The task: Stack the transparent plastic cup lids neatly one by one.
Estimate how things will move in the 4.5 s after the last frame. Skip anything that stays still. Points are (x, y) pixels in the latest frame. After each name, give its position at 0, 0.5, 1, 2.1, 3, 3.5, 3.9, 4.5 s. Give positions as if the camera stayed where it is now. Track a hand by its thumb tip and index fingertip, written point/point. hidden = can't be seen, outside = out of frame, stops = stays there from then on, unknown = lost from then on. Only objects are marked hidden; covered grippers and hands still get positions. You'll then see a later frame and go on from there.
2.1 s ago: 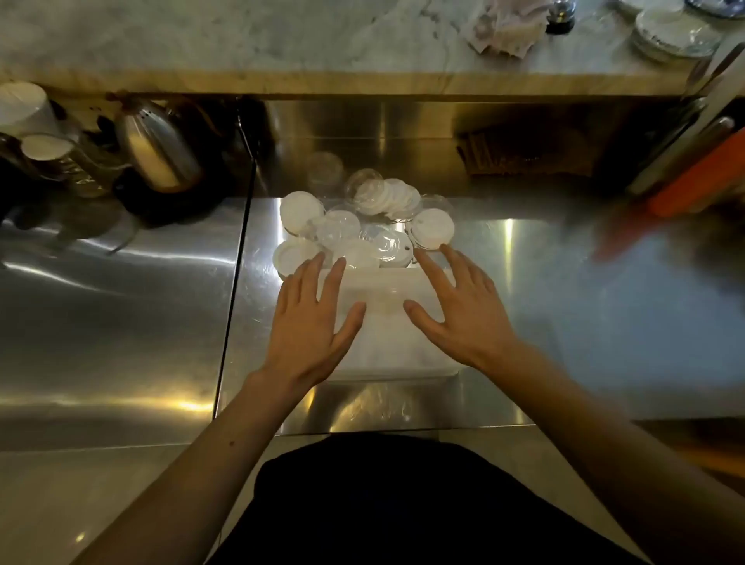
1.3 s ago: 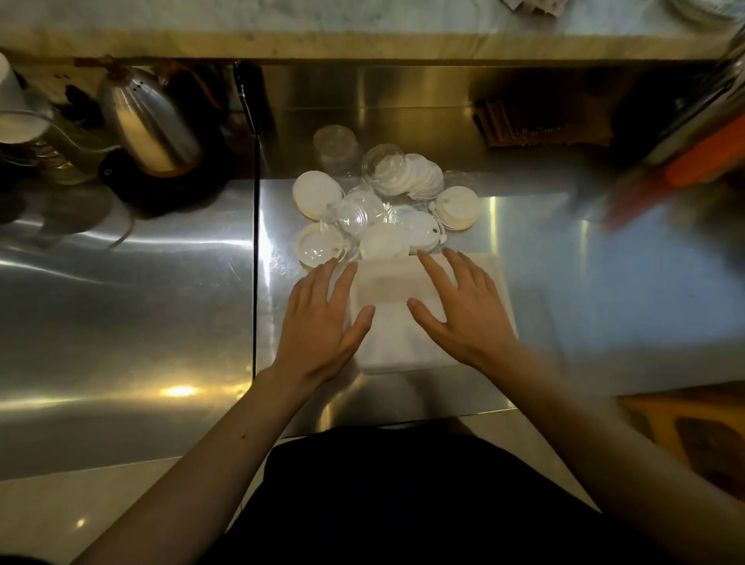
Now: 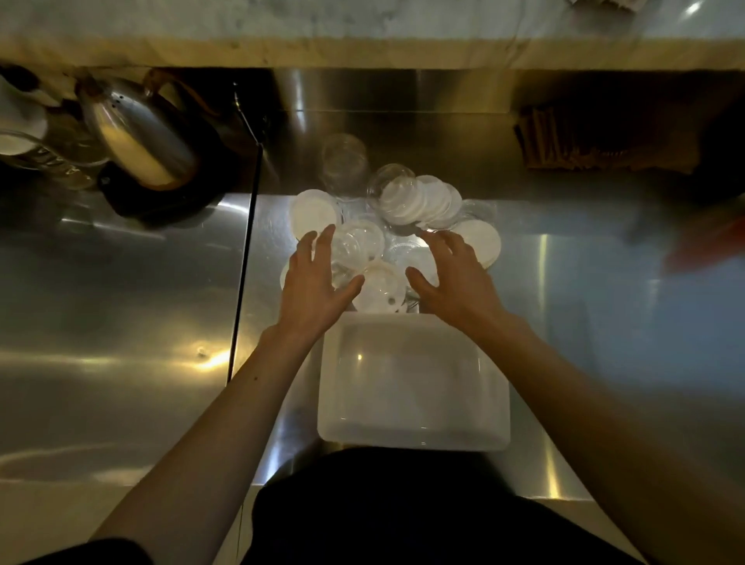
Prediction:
clear plastic cup lid: (359, 242) (359, 242) (359, 242) (351, 245) (346, 255) (316, 274) (300, 297) (279, 303)
left hand: (363, 273)/(328, 225) (361, 267)/(323, 220) (364, 269)/(331, 223) (363, 262)/(326, 216) (368, 272)/(333, 225) (336, 275)/(311, 240) (305, 282)/(292, 258) (235, 280)/(272, 271)
right hand: (407, 267)/(422, 227) (394, 239)/(403, 214) (388, 231)/(396, 222) (390, 228)/(391, 221) (374, 246)/(357, 249) (354, 246)/(325, 273) (326, 263)/(310, 282) (373, 280)/(385, 248)

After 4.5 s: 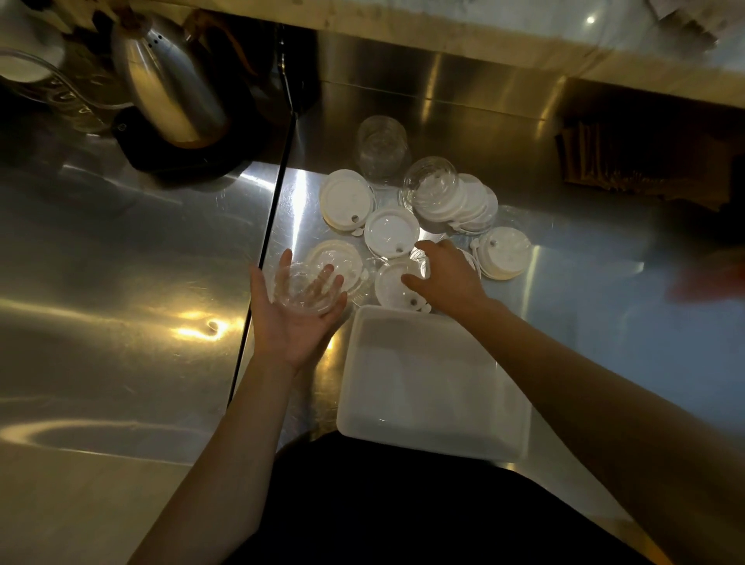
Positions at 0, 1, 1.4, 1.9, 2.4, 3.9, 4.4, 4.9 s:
clear plastic cup lid: (305, 288) (304, 295) (299, 296) (300, 296) (300, 292) (303, 290) (314, 283) (351, 282)
clear plastic cup lid: (402, 284) (402, 284) (402, 284) (402, 284) (402, 284) (401, 283) (334, 273) (352, 280)
left hand: (267, 260)/(302, 253) (269, 268)/(299, 258) (262, 267)/(292, 256) (264, 268)/(295, 256) (267, 263)/(298, 252) (270, 264)/(300, 253) (284, 250)/(316, 239) (335, 242)/(364, 240)
right hand: (403, 276)/(418, 244) (393, 273)/(398, 254) (403, 268)/(403, 253) (419, 262)/(415, 262) (399, 283)/(410, 261) (403, 264)/(404, 262) (349, 255)/(351, 249) (359, 259)/(362, 255)

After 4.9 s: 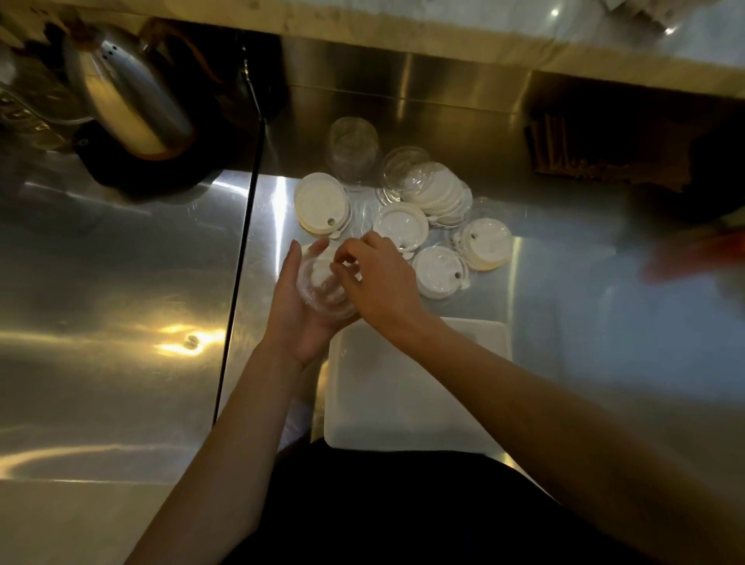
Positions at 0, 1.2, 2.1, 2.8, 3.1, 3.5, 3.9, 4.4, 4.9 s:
clear plastic cup lid: (329, 285) (315, 278) (318, 275) (315, 275) (289, 287) (262, 306) (253, 310) (283, 288) (303, 280)
clear plastic cup lid: (440, 287) (445, 293) (402, 232) (316, 273) hidden hidden hidden hidden hidden
clear plastic cup lid: (328, 270) (328, 270) (328, 270) (328, 270) (328, 270) (328, 270) (323, 271) (333, 255) (305, 279)
left hand: (310, 246)/(340, 243) (276, 240)/(316, 240) (287, 242)/(318, 238) (280, 246)/(319, 240) (253, 260)/(286, 247) (228, 279)/(260, 267) (218, 283)/(252, 272) (247, 269)/(292, 262) (264, 259)/(308, 258)
right hand: (336, 262)/(340, 257) (468, 269)/(469, 279) (420, 243)/(414, 231) (333, 301)/(324, 293) (367, 258)/(362, 238) (352, 266)/(362, 242) (349, 264)/(352, 255) (367, 260)/(363, 252) (358, 304)/(340, 297)

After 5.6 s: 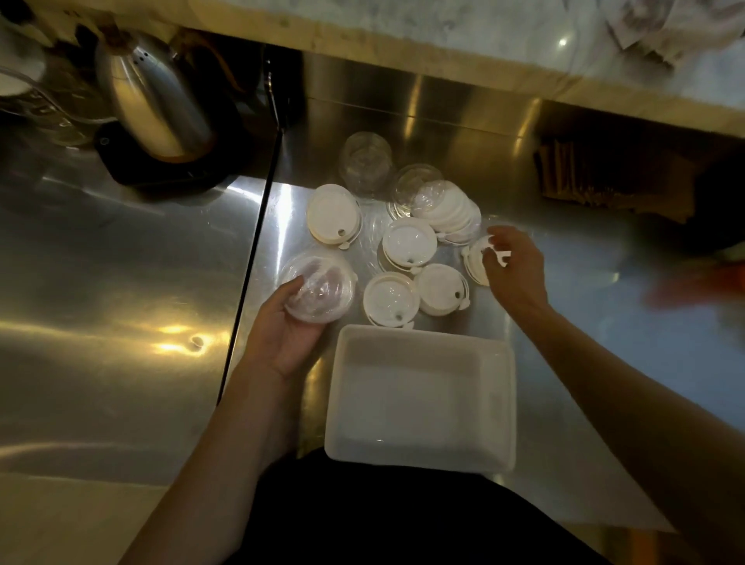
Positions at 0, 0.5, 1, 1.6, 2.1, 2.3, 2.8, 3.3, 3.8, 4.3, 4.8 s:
clear plastic cup lid: (318, 287) (323, 281) (333, 277) (344, 280) (355, 281) (368, 285) (397, 320) (401, 370) (390, 379) (376, 363) (373, 364)
clear plastic cup lid: (495, 235) (494, 240) (491, 224) (398, 276) (363, 282) hidden hidden hidden hidden hidden hidden
left hand: (315, 278)/(330, 267) (316, 267)/(332, 262) (329, 261)/(342, 256) (353, 278)/(362, 258) (354, 286)/(353, 263) (357, 287)/(366, 269) (387, 336)/(379, 313) (390, 379)/(392, 368) (385, 405)/(389, 403) (380, 392)/(377, 380) (378, 399)/(366, 385)
right hand: (493, 251)/(495, 232) (509, 231)/(524, 225) (513, 229)/(510, 223) (413, 261)/(412, 253) (402, 276)/(401, 269) (410, 288)/(406, 280) (445, 324)/(436, 316) (446, 369)/(440, 358) (425, 369)/(416, 363) (412, 358)/(403, 350) (412, 366)/(405, 350)

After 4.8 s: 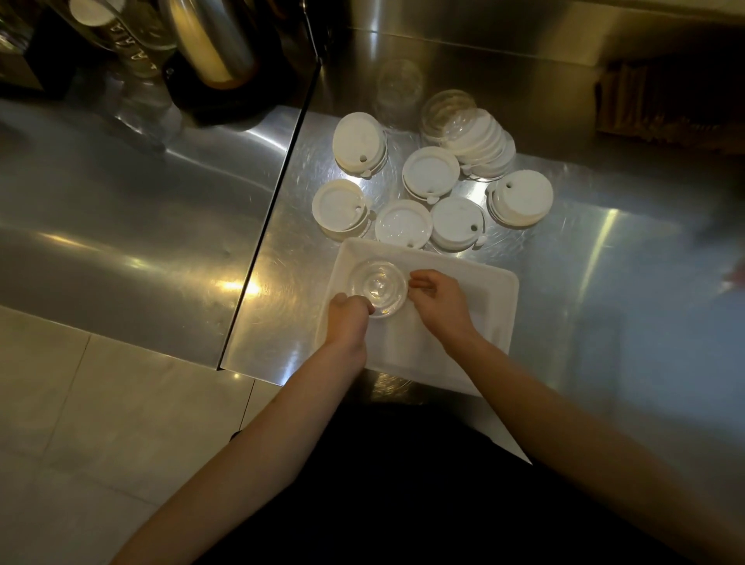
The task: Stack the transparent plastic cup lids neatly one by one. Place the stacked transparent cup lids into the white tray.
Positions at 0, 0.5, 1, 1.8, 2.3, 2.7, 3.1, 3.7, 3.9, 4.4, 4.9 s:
small stack of clear lids: (399, 86) (399, 86) (399, 86) (399, 86) (402, 85) (407, 90) (408, 94) (413, 105) (411, 99) (390, 110) (341, 173)
clear plastic cup lids: (449, 117) (449, 117) (449, 117) (449, 117) (449, 117) (452, 119) (459, 111) (469, 111) (472, 107) (483, 113) (445, 188)
left hand: (372, 311)/(366, 301) (367, 306)/(359, 302) (368, 246)/(363, 223) (392, 101)/(384, 84) (405, 96)/(396, 69) (412, 103)/(401, 52) (410, 96)/(395, 60) (421, 109)/(393, 77) (416, 100)/(393, 75) (387, 107)/(379, 95) (337, 173)/(342, 163)
right hand: (412, 289)/(410, 276) (412, 295)/(415, 277) (428, 255)/(426, 239) (454, 119)/(466, 92) (445, 117)/(463, 82) (451, 111)/(465, 81) (467, 103)/(472, 85) (480, 107)/(487, 90) (485, 103)/(492, 88) (498, 117)/(503, 102) (461, 180)/(471, 169)

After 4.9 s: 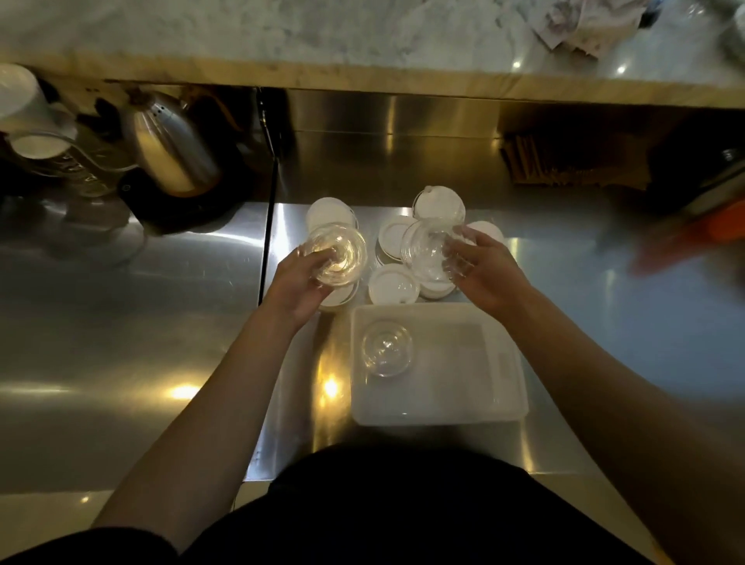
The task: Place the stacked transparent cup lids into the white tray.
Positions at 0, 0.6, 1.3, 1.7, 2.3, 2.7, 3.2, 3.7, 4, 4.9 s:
small stack of clear lids: (336, 254) (379, 300) (445, 315) (449, 323) (447, 329) (437, 340) (418, 346) (410, 347) (397, 346) (399, 341)
clear plastic cup lids: (433, 250) (432, 293) (451, 314) hidden hidden hidden hidden hidden hidden hidden
left hand: (338, 256)/(332, 245) (365, 295)/(370, 282) (425, 318)/(426, 299) (434, 326)/(419, 300) (426, 335)/(418, 312) (413, 343)/(408, 327) (395, 356)/(396, 335) (395, 371)/(401, 362) (399, 370)/(376, 348) (389, 362)/(361, 335)
right hand: (447, 242)/(447, 231) (445, 287)/(443, 265) (464, 304)/(460, 287) (467, 309)/(463, 292) (482, 318)/(477, 303) (468, 329)/(462, 318) (443, 339)/(441, 326) (430, 337)/(428, 328) (417, 337)/(414, 328) (419, 336)/(411, 316)

